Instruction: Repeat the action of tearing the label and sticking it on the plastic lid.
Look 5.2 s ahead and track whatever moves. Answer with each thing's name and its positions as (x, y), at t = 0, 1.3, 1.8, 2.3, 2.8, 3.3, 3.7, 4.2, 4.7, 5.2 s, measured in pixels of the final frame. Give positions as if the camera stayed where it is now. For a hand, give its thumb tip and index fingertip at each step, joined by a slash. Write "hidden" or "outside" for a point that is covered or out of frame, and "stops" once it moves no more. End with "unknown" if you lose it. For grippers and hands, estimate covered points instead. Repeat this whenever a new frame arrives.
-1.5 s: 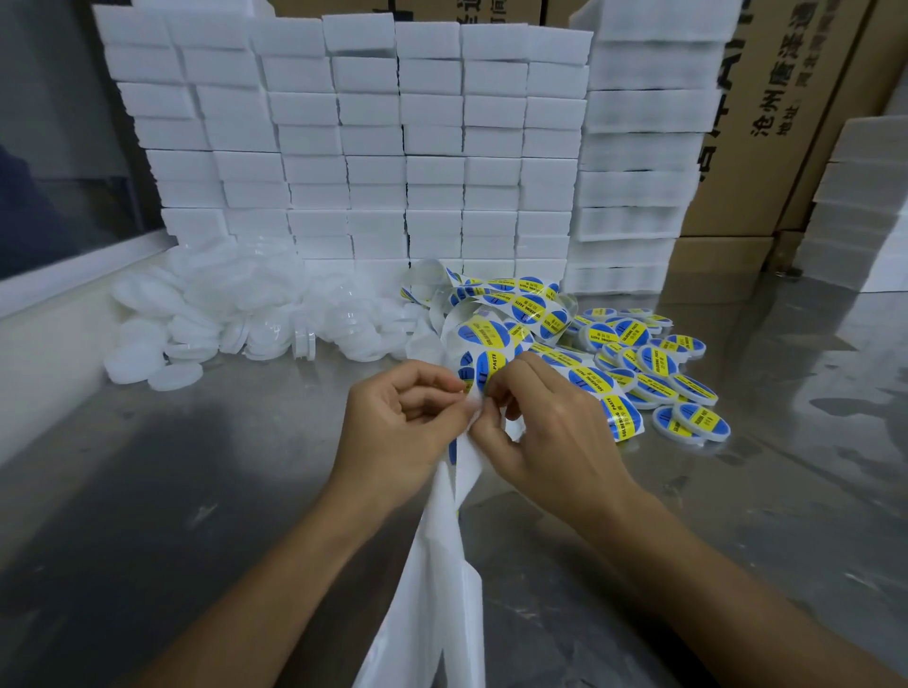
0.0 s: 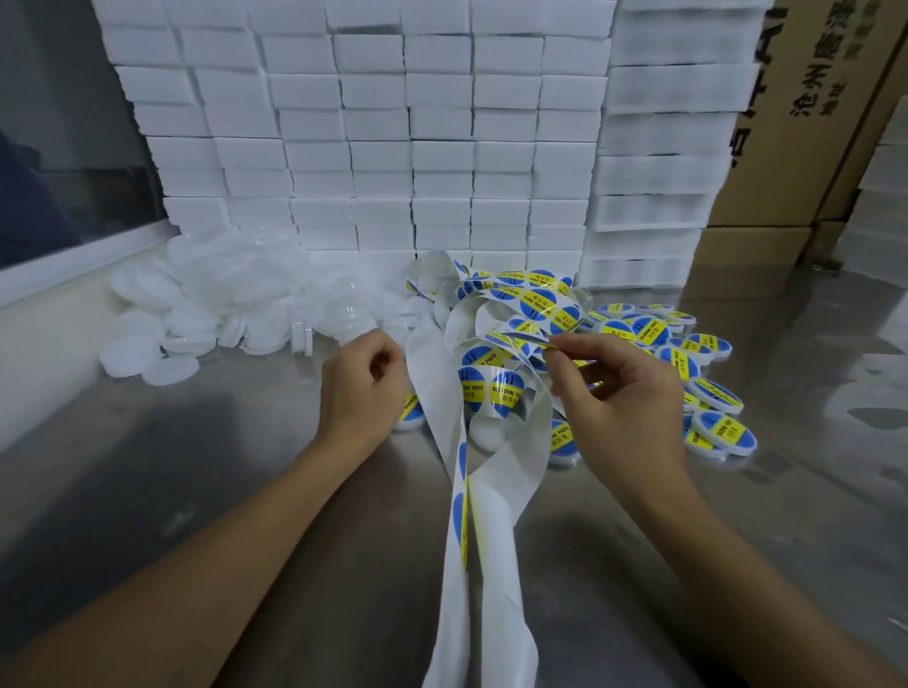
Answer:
blue and yellow round label: (525, 339) (509, 340) (509, 338) (509, 340) (507, 329) (507, 334) (530, 327) (478, 373) (469, 384) (469, 385)
round white plastic lid: hidden hidden hidden (418, 359) (469, 387) (472, 386) (457, 384) (459, 385) (467, 387) (466, 388)
left hand: (395, 360)/(401, 373) (360, 346)/(359, 354) (370, 324)/(366, 332) (391, 371)/(396, 375) (430, 402)/(446, 379) (444, 402)/(442, 380) (430, 404)/(430, 382) (436, 403)/(434, 385) stops
right hand: (553, 352)/(547, 344) (530, 363)/(531, 346) (531, 364)/(532, 348) (519, 360)/(524, 339) (491, 384)/(523, 340) (498, 384)/(525, 345) (549, 348)/(550, 341) (499, 386)/(505, 358) (491, 399)/(498, 363) (486, 401)/(493, 367)

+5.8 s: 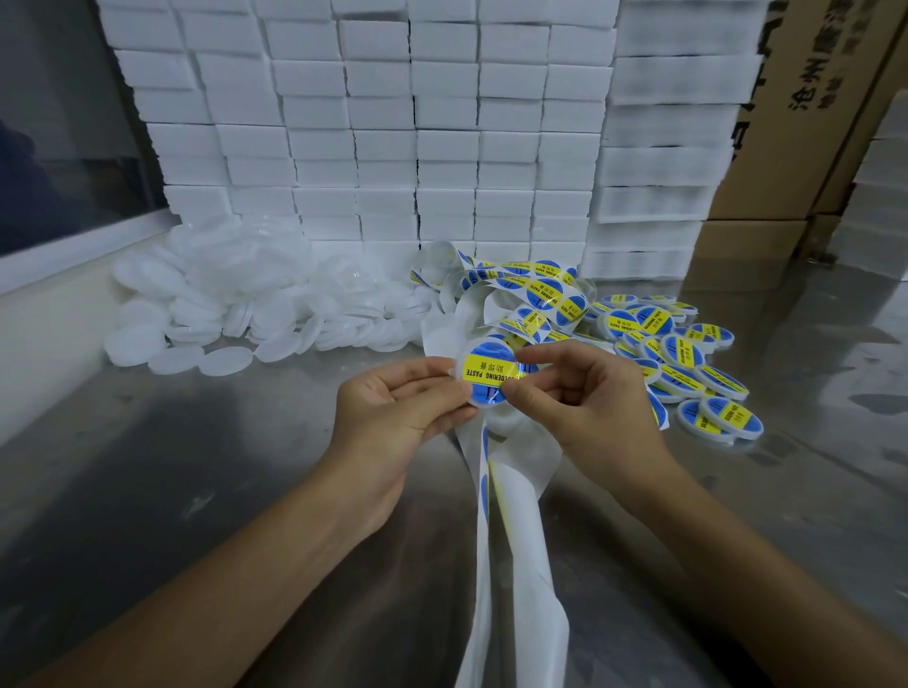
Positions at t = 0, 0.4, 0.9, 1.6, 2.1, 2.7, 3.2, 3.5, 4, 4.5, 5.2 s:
label backing strip: (524, 460) (524, 460) (524, 460) (524, 460) (524, 460) (524, 460) (524, 460) (524, 460) (524, 460) (500, 459) (514, 456)
blue and yellow round label: (490, 370) (494, 372) (494, 353) (507, 375) (514, 381) (493, 403) (492, 382) (501, 377) (671, 347) (678, 363) hidden
round white plastic lid: (487, 370) (491, 371) (493, 354) (507, 375) (513, 381) (493, 403) (492, 382) (500, 376) (671, 347) (678, 365) hidden
left hand: (465, 388)/(457, 371) (467, 389)/(460, 370) (477, 384)/(476, 344) (491, 394)/(494, 354) (491, 392)/(500, 351) (478, 364)/(488, 381) (465, 378)/(467, 364) (467, 380)/(468, 369) (493, 407)/(462, 415) (465, 417)/(465, 426) (480, 434)/(512, 418)
right hand: (504, 388)/(513, 361) (505, 387)/(516, 362) (487, 372)/(501, 353) (522, 345)/(531, 392) (532, 341)/(544, 391) (503, 365)/(508, 382) (505, 375)/(502, 343) (480, 408)/(494, 347) (650, 341)/(664, 344) (667, 359)/(671, 350) (562, 371)/(563, 378)

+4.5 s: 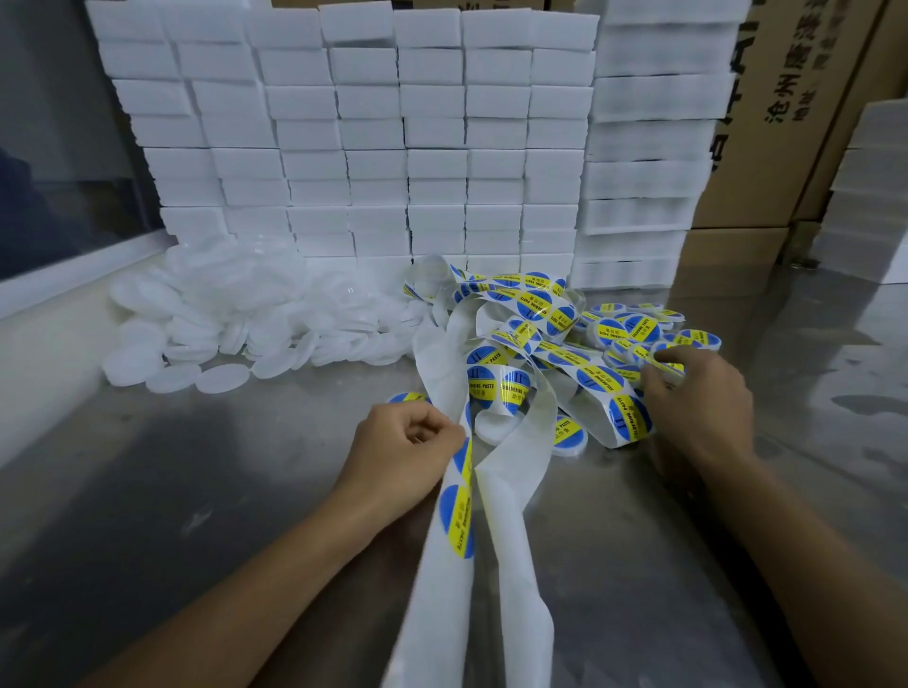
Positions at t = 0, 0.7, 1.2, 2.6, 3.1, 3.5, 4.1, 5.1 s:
label backing strip: (490, 468) (503, 465) (503, 440) (472, 447) (475, 446) (480, 438) (520, 477) (520, 477)
blue and yellow round label: hidden hidden (487, 389) (477, 375) (485, 376) (514, 383) (538, 344) (533, 334)
left hand: (457, 428)/(458, 437) (472, 444)/(502, 427) (500, 429)/(508, 412) (473, 400)/(490, 399) (474, 408)/(490, 402) (462, 414)/(480, 411) (343, 376)/(346, 382) (342, 348)/(349, 343)
right hand: (653, 366)/(657, 357) (551, 380)/(552, 387) (501, 387)/(485, 377) (477, 398)/(481, 400) (497, 393)/(507, 396) (533, 377)/(540, 382) (571, 351)/(568, 348) (554, 348)/(562, 316)

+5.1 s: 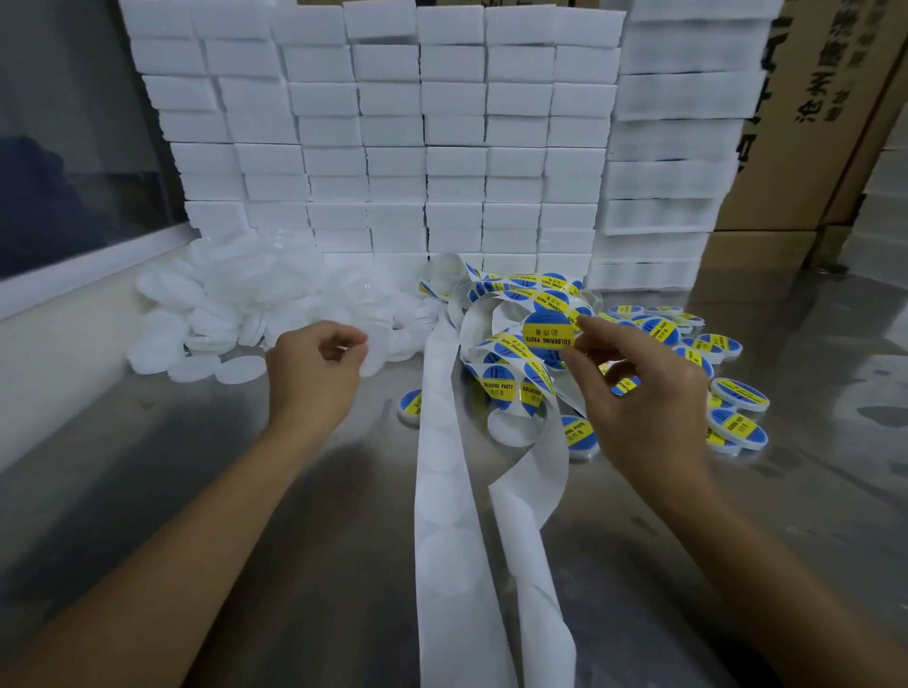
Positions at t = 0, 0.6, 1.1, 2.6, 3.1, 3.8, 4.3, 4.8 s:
blue and yellow round label: (549, 335) (565, 350) (521, 349) (515, 370) (523, 354) (540, 379) (538, 381) (533, 398)
round white plastic lid: (367, 350) (451, 339) (475, 353) (508, 367) (518, 355) (539, 379) (538, 381) (532, 398)
left hand: (358, 343)/(365, 338) (429, 355)/(428, 340) (454, 369)/(454, 354) (495, 382)/(492, 365) (511, 382)/(518, 339) (527, 395)/(538, 352) (515, 385)/(528, 355) (504, 385)/(525, 362)
right hand: (570, 349)/(579, 317) (581, 342)/(578, 346) (548, 355)/(543, 356) (539, 369)/(541, 364) (517, 373)/(536, 335) (548, 350)/(550, 377) (555, 348)/(569, 387) (545, 354)/(555, 387)

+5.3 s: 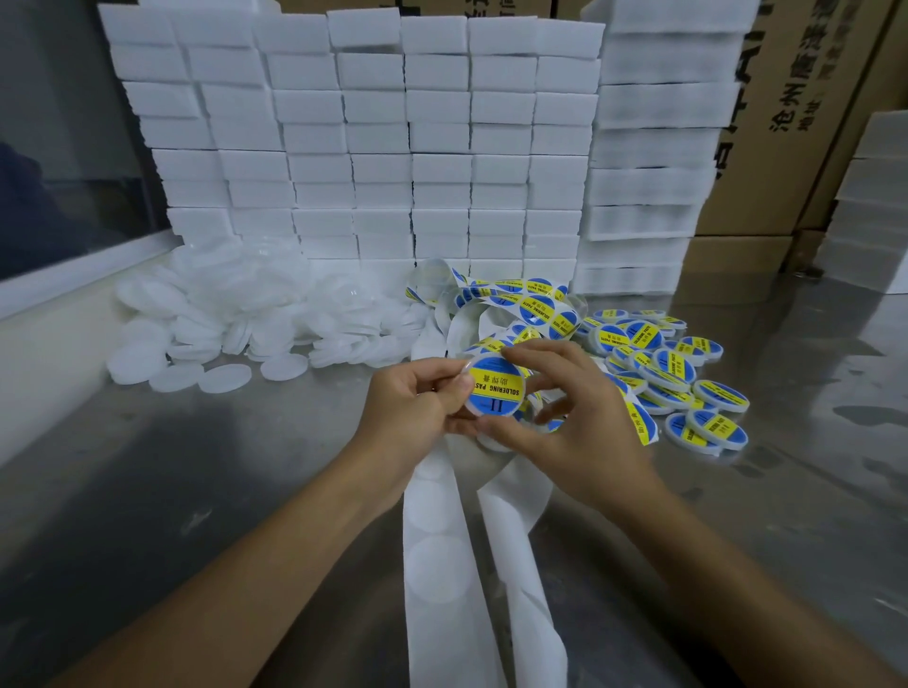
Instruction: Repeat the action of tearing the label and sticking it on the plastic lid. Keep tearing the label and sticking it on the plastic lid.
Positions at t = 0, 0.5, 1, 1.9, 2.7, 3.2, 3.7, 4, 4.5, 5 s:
label backing strip: (518, 485) (518, 485) (528, 472) (502, 452) (493, 445) (495, 423) (503, 476) stops
blue and yellow round label: (494, 386) (613, 348) (663, 385) (684, 380) stops
round white plastic lid: (494, 386) (612, 349) (663, 387) (684, 381) stops
blue and yellow round label: hidden hidden hidden (498, 374) (504, 375) (540, 358) (548, 351) (544, 346) (530, 344) (529, 352)
round white plastic lid: (284, 366) (284, 366) (284, 366) (284, 366) (284, 366) (284, 366) (284, 366) (284, 366) (304, 371) (318, 380)
left hand: (469, 377)/(473, 364) (525, 416)/(525, 409) (571, 477)/(536, 447) (507, 422)/(514, 404) (494, 422)/(484, 428) (471, 419)/(487, 419) (448, 360)/(430, 399) (321, 378)/(319, 364) (299, 383)/(299, 400) (302, 401)/(304, 400)
right hand: (483, 420)/(499, 354) (595, 357)/(611, 347) (647, 380)/(642, 376) (510, 410)/(508, 394) (524, 389)/(535, 403) (574, 359)/(579, 367) (585, 346)/(578, 344) (576, 343)/(568, 330) (562, 348)/(552, 338) (562, 359)/(552, 342)

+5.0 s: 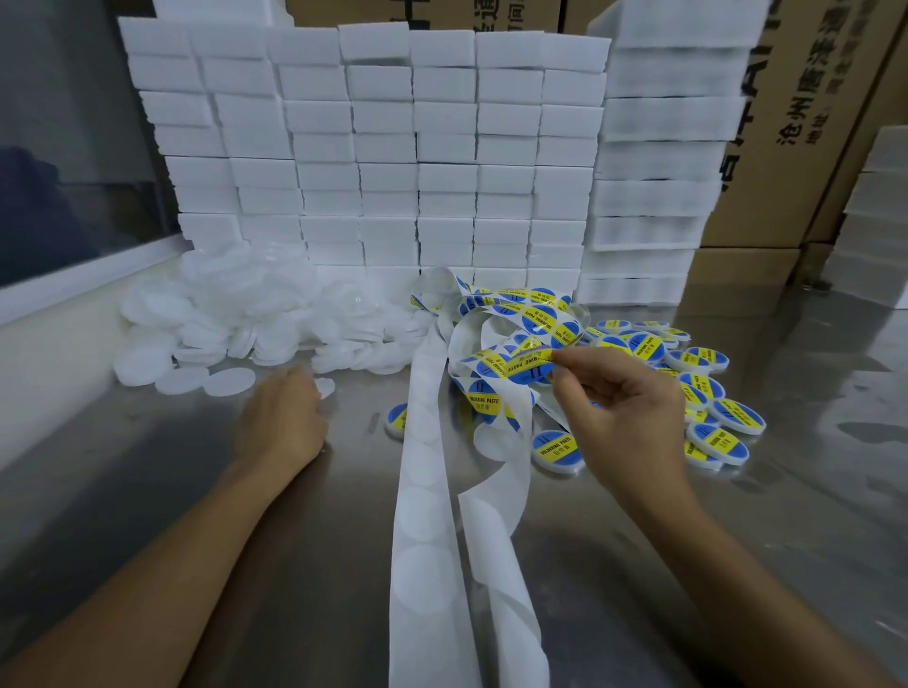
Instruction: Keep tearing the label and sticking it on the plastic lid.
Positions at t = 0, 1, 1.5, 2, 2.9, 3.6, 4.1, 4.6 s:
blue and yellow round label: (528, 363) (533, 363) (510, 365) (490, 384) (489, 386) (502, 381) (504, 375) (516, 398)
round white plastic lid: (318, 387) (421, 359) (453, 381) (470, 387) (472, 386) (485, 382) (483, 379) (491, 396)
left hand: (303, 406)/(306, 405) (421, 374)/(416, 362) (449, 391)/(444, 374) (465, 396)/(461, 378) (472, 393)/(461, 378) (490, 400)/(479, 378) (494, 398)/(504, 361) (500, 410)/(512, 378)
right hand: (561, 370)/(551, 354) (554, 367)/(554, 365) (536, 368)/(546, 355) (516, 386)/(543, 384) (517, 390)/(552, 398) (519, 380)/(533, 385) (511, 382)/(518, 365) (523, 373)/(525, 384)

